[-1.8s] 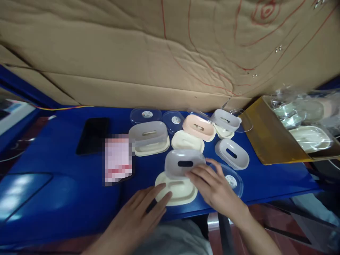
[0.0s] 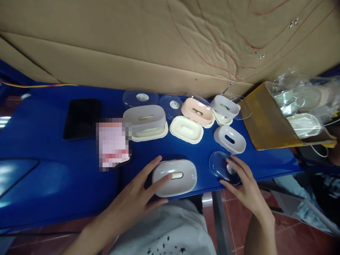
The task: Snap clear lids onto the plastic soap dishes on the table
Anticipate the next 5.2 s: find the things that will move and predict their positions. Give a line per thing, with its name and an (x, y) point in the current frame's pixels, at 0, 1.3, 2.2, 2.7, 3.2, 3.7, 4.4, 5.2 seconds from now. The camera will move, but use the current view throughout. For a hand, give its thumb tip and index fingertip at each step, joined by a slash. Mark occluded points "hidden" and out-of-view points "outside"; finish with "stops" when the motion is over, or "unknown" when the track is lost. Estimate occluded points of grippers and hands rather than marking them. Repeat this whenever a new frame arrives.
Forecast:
grey slotted soap dish: (174, 178) (173, 179) (161, 150) (157, 150) (157, 150) (157, 150) (192, 145) (211, 144)
clear lid with sticker: (225, 168) (173, 177) (161, 148) (158, 148) (158, 148) (158, 148) (192, 143) (212, 142)
grey slotted soap dish: (230, 140) (230, 140) (214, 159) (179, 183) (199, 173) (198, 165) (185, 182) (175, 170)
cream soap dish base: (186, 130) (186, 130) (186, 130) (187, 130) (198, 171) (198, 166) (182, 180) (174, 169)
clear lid with sticker: (200, 101) (200, 101) (200, 101) (200, 101) (200, 101) (200, 101) (200, 101) (209, 104)
left hand: (163, 192)/(170, 176) (160, 196)/(167, 181) (152, 168)/(158, 158) (170, 198)/(178, 192) (185, 188)/(194, 184) (191, 182)/(196, 176) (192, 179)/(198, 157) (164, 186)/(169, 179)
right hand: (223, 179)/(227, 160) (186, 193)/(181, 174) (219, 175)/(214, 165) (194, 151)/(189, 140) (213, 186)/(222, 164) (210, 179)/(208, 168) (195, 195)/(192, 182) (220, 105)/(214, 101)

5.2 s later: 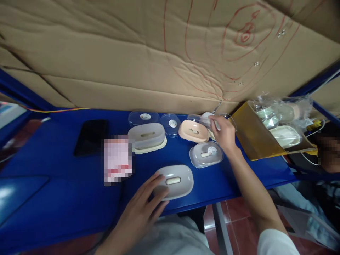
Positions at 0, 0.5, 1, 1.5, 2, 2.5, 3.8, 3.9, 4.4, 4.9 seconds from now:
grey slotted soap dish: (174, 182) (174, 185) (176, 184) (178, 182) (179, 181) (201, 166) (207, 161) stops
clear lid with sticker: (202, 121) (177, 178) (175, 182) (178, 181) (179, 179) (202, 165) (208, 159) stops
grey slotted soap dish: (147, 135) (147, 135) (147, 135) (147, 135) (147, 135) (149, 136) (171, 188) (171, 188) (170, 177) (170, 177)
cream soap dish base: (150, 148) (150, 148) (150, 148) (150, 148) (150, 148) (152, 147) (172, 188) (172, 188) (170, 176) (170, 176)
left hand: (164, 199)/(169, 191) (161, 199)/(159, 183) (162, 198)/(165, 184) (167, 199)/(170, 177) (169, 194)/(173, 177) (147, 153)/(151, 137) (158, 211)/(169, 202) (160, 209)/(169, 200) (152, 155)/(159, 147) (147, 133)/(146, 119)
right hand: (211, 122)/(206, 118) (192, 188)/(185, 186) (182, 207)/(180, 199) (184, 202)/(182, 189) (187, 198)/(185, 184) (210, 183)/(211, 172) (182, 207)/(175, 199) (181, 207)/(175, 199) (179, 199)/(175, 186) (185, 195)/(181, 184)

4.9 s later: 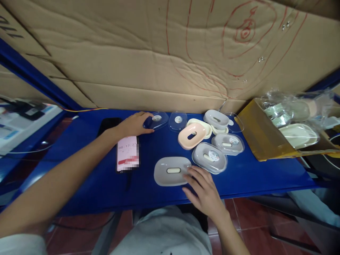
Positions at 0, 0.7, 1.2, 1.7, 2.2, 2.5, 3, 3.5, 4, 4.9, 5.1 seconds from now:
grey slotted soap dish: (173, 171) (173, 171) (173, 170) (172, 170) (172, 170) (172, 170) (172, 170) (178, 157) (186, 142) stops
clear lid with sticker: (156, 120) (174, 169) (173, 169) (173, 168) (173, 168) (173, 167) (172, 168) (178, 155) (187, 139) stops
peach slotted soap dish: (192, 135) (192, 135) (192, 135) (192, 135) (192, 136) (182, 117) (177, 115) (177, 115) (177, 115) (173, 162) (175, 172)
cream soap dish base: (203, 127) (203, 127) (203, 127) (203, 127) (203, 127) (203, 127) (202, 128) (206, 122) (175, 178) (174, 182) (175, 187)
clear lid with sticker: (178, 121) (178, 121) (178, 121) (177, 121) (162, 125) stops
left hand: (154, 129)/(153, 117) (160, 184)/(170, 170) (158, 183)/(169, 168) (173, 133)/(178, 122) (193, 143)/(193, 129) (180, 133)/(184, 117) (186, 128)/(192, 123) (186, 135)/(185, 132) (154, 199)/(170, 196) (154, 174)/(163, 168) (163, 190)/(169, 181)
right hand: (185, 188)/(182, 177) (188, 184)/(183, 169) (188, 184)/(182, 170) (187, 184)/(183, 170) (187, 184)/(183, 170) (187, 184)/(183, 170) (187, 183)/(183, 169) (187, 172)/(187, 159) (196, 181)/(189, 170) (193, 186)/(196, 168) (191, 186)/(193, 169)

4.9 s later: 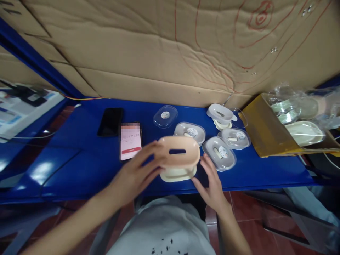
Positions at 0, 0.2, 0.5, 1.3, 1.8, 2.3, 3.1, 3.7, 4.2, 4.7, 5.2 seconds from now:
grey slotted soap dish: (235, 139) (235, 139) (235, 139) (235, 139) (235, 139) (235, 139) (235, 139) (226, 140) (205, 127) stops
clear lid with sticker: (236, 137) (236, 137) (236, 137) (236, 137) (236, 137) (236, 137) (236, 137) (227, 138) (206, 125) stops
grey slotted soap dish: (219, 154) (219, 154) (219, 154) (219, 154) (219, 154) (219, 154) (218, 153) (199, 135) (182, 133) (181, 131) (181, 131)
clear lid with sticker: (220, 152) (220, 152) (220, 152) (220, 152) (220, 152) (220, 152) (220, 150) (199, 133) (183, 131) stops
peach slotted soap dish: (177, 152) (179, 163) (179, 165) (180, 168) (179, 167) (180, 165) (174, 141) (169, 126) (154, 119) stops
clear lid with sticker: (165, 116) (165, 116) (165, 116) (165, 117) (178, 165) (180, 162) (174, 138) (169, 123) (154, 116) stops
cream soap dish base: (223, 125) (223, 125) (223, 125) (223, 125) (223, 125) (223, 125) (223, 125) (223, 125) (224, 123) (225, 149) (183, 166)
left hand: (158, 164)/(167, 158) (165, 180)/(171, 172) (166, 181)/(171, 174) (165, 123)/(160, 111) (169, 178)/(177, 168) (173, 177)/(178, 163) (168, 149)/(173, 136) (176, 151)/(176, 134) (182, 162)/(187, 145) (190, 175)/(198, 158) (171, 180)/(181, 173)
right hand: (194, 178)/(199, 160) (193, 178)/(196, 161) (190, 180)/(186, 166) (190, 180)/(188, 168) (192, 178)/(194, 164) (193, 177)/(193, 161) (228, 170)/(230, 160) (214, 153)/(219, 139) (223, 128)/(218, 120) (230, 166)/(227, 160) (227, 132)/(224, 122)

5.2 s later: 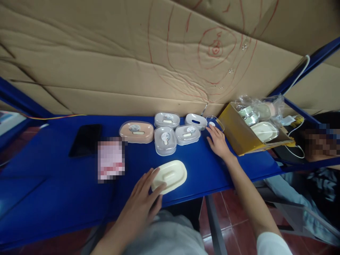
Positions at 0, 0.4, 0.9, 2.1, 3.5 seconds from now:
grey slotted soap dish: (196, 121) (202, 120) (163, 175) (161, 175) (165, 174)
clear lid with sticker: (215, 125) (215, 125) (215, 125) (181, 203) (166, 173)
left hand: (158, 193)/(167, 184) (154, 193)/(155, 175) (154, 194)/(158, 177) unknown
right hand: (208, 137)/(204, 128) (207, 134)/(206, 129) (180, 187)/(171, 181) (199, 176)/(188, 177) (170, 191)/(168, 165)

